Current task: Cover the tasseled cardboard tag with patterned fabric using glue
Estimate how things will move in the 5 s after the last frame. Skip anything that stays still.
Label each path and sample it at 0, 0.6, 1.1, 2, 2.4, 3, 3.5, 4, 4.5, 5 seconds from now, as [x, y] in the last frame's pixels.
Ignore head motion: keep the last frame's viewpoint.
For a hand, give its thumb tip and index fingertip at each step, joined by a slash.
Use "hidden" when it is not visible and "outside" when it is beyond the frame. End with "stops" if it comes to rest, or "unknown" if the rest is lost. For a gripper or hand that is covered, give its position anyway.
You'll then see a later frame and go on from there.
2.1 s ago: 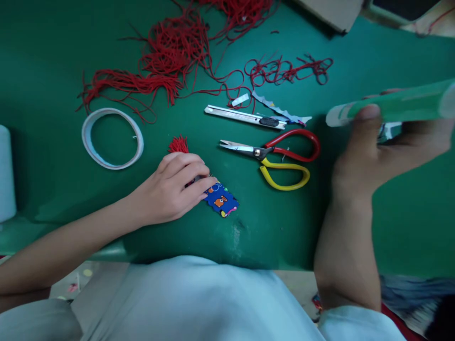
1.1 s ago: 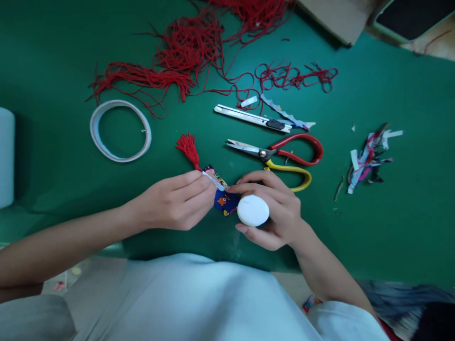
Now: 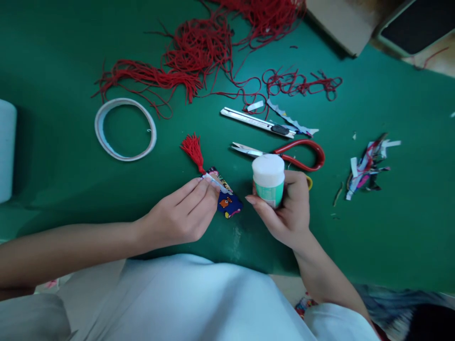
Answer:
green and white glue stick: [269, 182] [260, 185] [329, 168] [307, 139] [298, 146] [306, 140] [299, 146] [288, 148] [289, 148] [278, 145]
right hand: [245, 195]/[265, 184] [258, 201]/[264, 179] [305, 188]/[348, 132] unknown

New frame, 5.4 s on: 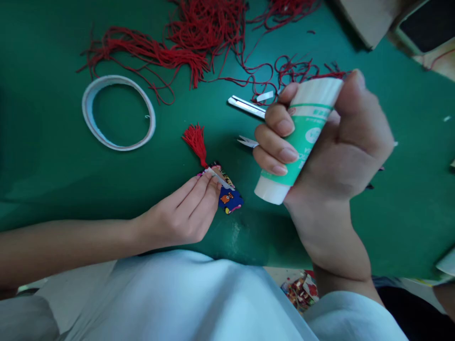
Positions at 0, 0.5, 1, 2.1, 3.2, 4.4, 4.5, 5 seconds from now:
green and white glue stick: [299, 139] [304, 138] [299, 133] [227, 182] [243, 201] [252, 217] [253, 217] [238, 207]

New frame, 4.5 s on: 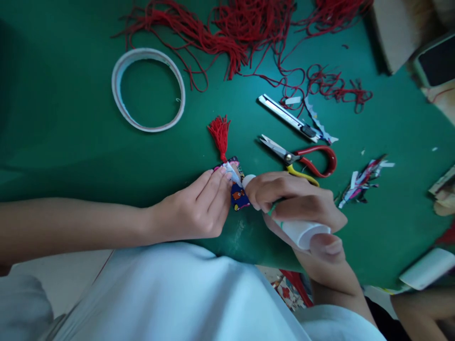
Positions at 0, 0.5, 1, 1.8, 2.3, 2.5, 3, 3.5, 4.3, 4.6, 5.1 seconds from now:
green and white glue stick: [284, 215] [277, 203] [277, 215] [277, 226] [280, 218] [281, 218] [280, 219] [278, 218] [274, 218] stops
left hand: [228, 200]/[233, 182] [228, 203]/[232, 185] [229, 200]/[233, 184] [230, 209]/[238, 191] [228, 196]/[242, 181] [227, 197]/[242, 180] [227, 201]/[242, 185] [227, 200]/[246, 183] [231, 196]/[250, 180] [228, 200]/[245, 181] [225, 197]/[244, 178]
right hand: [326, 239]/[276, 228] [326, 219]/[273, 217] unknown

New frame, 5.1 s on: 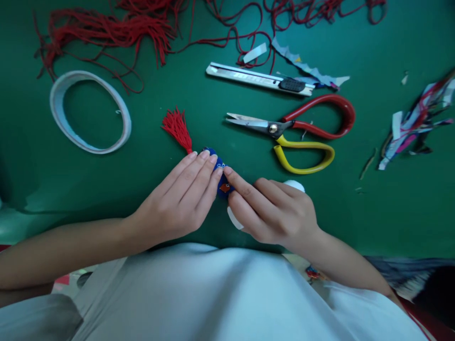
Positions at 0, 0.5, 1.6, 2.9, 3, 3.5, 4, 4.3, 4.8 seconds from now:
green and white glue stick: [266, 204] [262, 204] [270, 203] [280, 207] stops
left hand: [210, 194]/[222, 169] [209, 191]/[222, 169] [210, 191]/[213, 161] [208, 183]/[213, 171] [208, 182]/[214, 168] [208, 181]/[215, 160] [208, 181]/[219, 167] [201, 177]/[220, 159] [209, 182]/[223, 170]
right hand: [231, 196]/[240, 200] [226, 197]/[233, 198] [233, 193]/[242, 202] [245, 199]/[255, 209] stops

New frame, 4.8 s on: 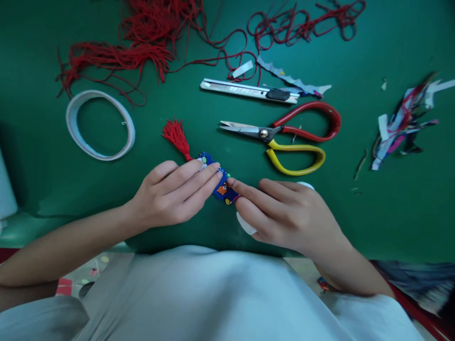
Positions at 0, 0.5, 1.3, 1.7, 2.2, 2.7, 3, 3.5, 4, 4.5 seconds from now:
fabric-covered tag with red tassel: [215, 176] [217, 177] [215, 184] [215, 185] [214, 185] [214, 185] [214, 186] [215, 185] [214, 182] [213, 179]
green and white glue stick: [274, 207] [277, 211] [284, 212] [274, 206] [278, 210] [286, 208] [284, 216] [263, 207] [270, 200] [263, 201]
left hand: [207, 185]/[219, 173] [211, 186]/[223, 176] [210, 191]/[218, 177] [211, 191]/[217, 177] [210, 193]/[217, 176] [208, 192]/[216, 177] [213, 195]/[217, 179] [215, 200]/[216, 179] [212, 192]/[213, 176] [212, 197]/[212, 180]
right hand: [242, 201]/[249, 208] [238, 211]/[246, 216] [247, 213]/[260, 220] [247, 199]/[245, 203] [258, 202]/[255, 208] [260, 203]/[260, 207] [250, 212]/[262, 222] [228, 201]/[228, 200] [233, 192]/[238, 194] [225, 194]/[223, 191]

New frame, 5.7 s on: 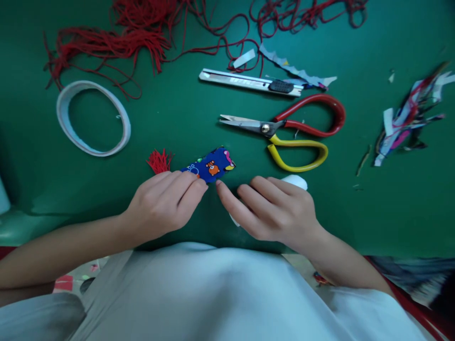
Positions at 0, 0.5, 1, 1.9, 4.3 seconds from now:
fabric-covered tag with red tassel: [204, 170] [204, 169] [203, 167] [204, 166] [219, 173]
green and white glue stick: [269, 199] [266, 199] [264, 198] [263, 196] [294, 151]
left hand: [201, 187]/[201, 187] [203, 188]/[198, 186] [197, 185]/[205, 184] [200, 182]/[197, 185] [204, 181]/[218, 159]
right hand: [228, 193]/[221, 185] [226, 195]/[216, 182] [226, 192]/[216, 179] [230, 188]/[217, 173] [260, 179]/[289, 173]

